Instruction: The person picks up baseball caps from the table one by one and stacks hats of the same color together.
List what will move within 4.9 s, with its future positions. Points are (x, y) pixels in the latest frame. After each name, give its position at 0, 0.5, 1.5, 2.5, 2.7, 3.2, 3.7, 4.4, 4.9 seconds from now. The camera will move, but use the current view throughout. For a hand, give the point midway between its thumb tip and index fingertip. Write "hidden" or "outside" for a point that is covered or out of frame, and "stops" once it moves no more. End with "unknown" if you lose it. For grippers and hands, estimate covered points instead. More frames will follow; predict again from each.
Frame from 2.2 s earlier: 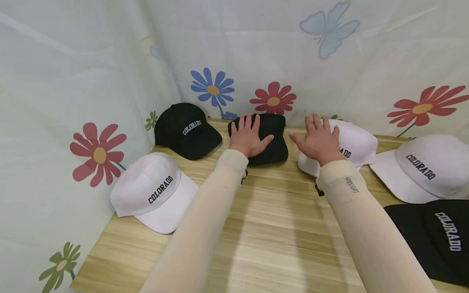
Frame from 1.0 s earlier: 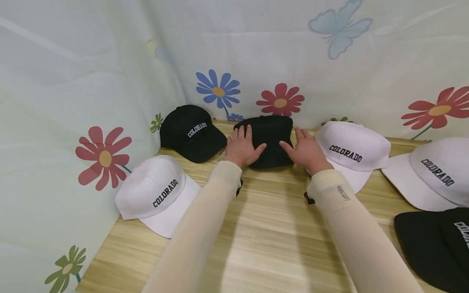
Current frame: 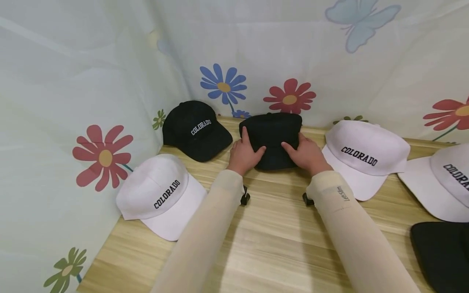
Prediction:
plain black baseball cap: (271, 140) (271, 141) (271, 153) (266, 205) (266, 206) (264, 209) stops
left hand: (258, 136) (258, 138) (252, 147) (243, 192) (244, 193) (243, 195) stops
right hand: (293, 138) (291, 138) (296, 155) (297, 207) (297, 208) (294, 210) stops

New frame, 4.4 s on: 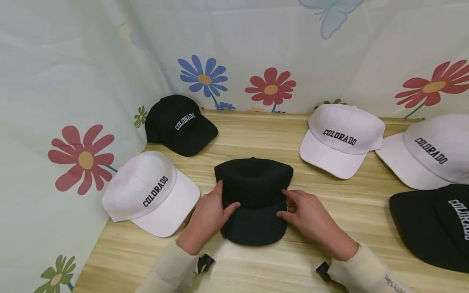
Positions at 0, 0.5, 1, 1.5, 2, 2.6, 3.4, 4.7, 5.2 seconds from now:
left hand: (234, 190) (232, 190) (222, 180) (213, 162) (207, 156) (195, 142) (188, 140) (184, 136) (180, 137)
right hand: (282, 200) (283, 198) (284, 182) (269, 155) (249, 137) (233, 128) (222, 126) (208, 126) (213, 128)

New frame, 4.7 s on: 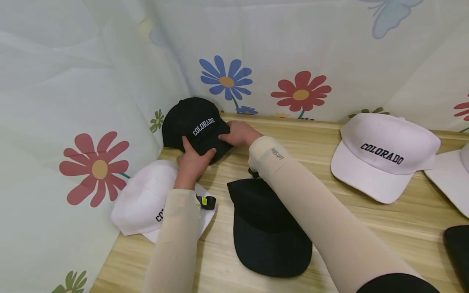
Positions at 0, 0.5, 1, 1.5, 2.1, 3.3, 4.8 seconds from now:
black COLORADO baseball cap: (196, 129) (204, 130) (205, 126) (212, 127) (227, 133) (265, 173) (271, 219)
left hand: (202, 142) (198, 143) (202, 146) (206, 147) (215, 154) (243, 192) (248, 229)
right hand: (227, 131) (234, 134) (236, 132) (247, 133) (263, 143) (304, 184) (308, 229)

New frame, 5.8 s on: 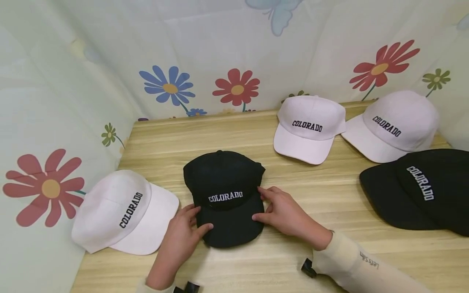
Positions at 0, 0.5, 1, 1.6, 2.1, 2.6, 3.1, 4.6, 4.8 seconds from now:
black COLORADO baseball cap: (422, 189) (422, 189) (422, 189) (422, 189) (422, 189) (422, 189) (422, 189) (462, 185) (462, 186)
left hand: (212, 214) (213, 211) (241, 206) (284, 204) (302, 200) (321, 198) (342, 195) (379, 181) (382, 179)
right hand: (258, 200) (264, 198) (296, 191) (332, 192) (355, 200) (377, 208) (401, 216) (428, 233) (430, 233)

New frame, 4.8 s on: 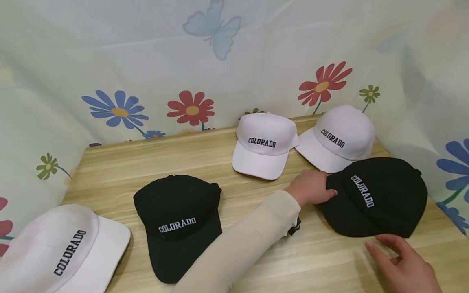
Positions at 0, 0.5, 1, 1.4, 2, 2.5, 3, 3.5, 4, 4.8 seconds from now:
black COLORADO baseball cap: (374, 197) (375, 198) (373, 199) (376, 196) (354, 175) (338, 168) (317, 166) (292, 167) (273, 172) (245, 178)
left hand: (330, 188) (339, 187) (337, 191) (337, 185) (314, 175) (298, 171) (278, 171) (256, 175) (237, 180) (205, 193)
right hand: (373, 235) (367, 235) (377, 233) (394, 231) (378, 203) (363, 193) (345, 189) (323, 187) (305, 189) (279, 193)

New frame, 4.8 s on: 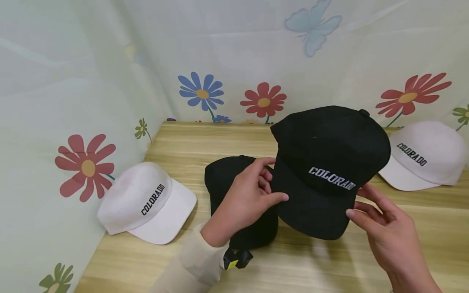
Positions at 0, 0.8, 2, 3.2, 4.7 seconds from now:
black COLORADO baseball cap: (329, 170) (297, 171) (251, 183) (245, 200) (245, 197)
left hand: (284, 177) (258, 182) (226, 194) (221, 206) (210, 207)
right hand: (355, 195) (325, 190) (284, 194) (274, 210) (266, 225)

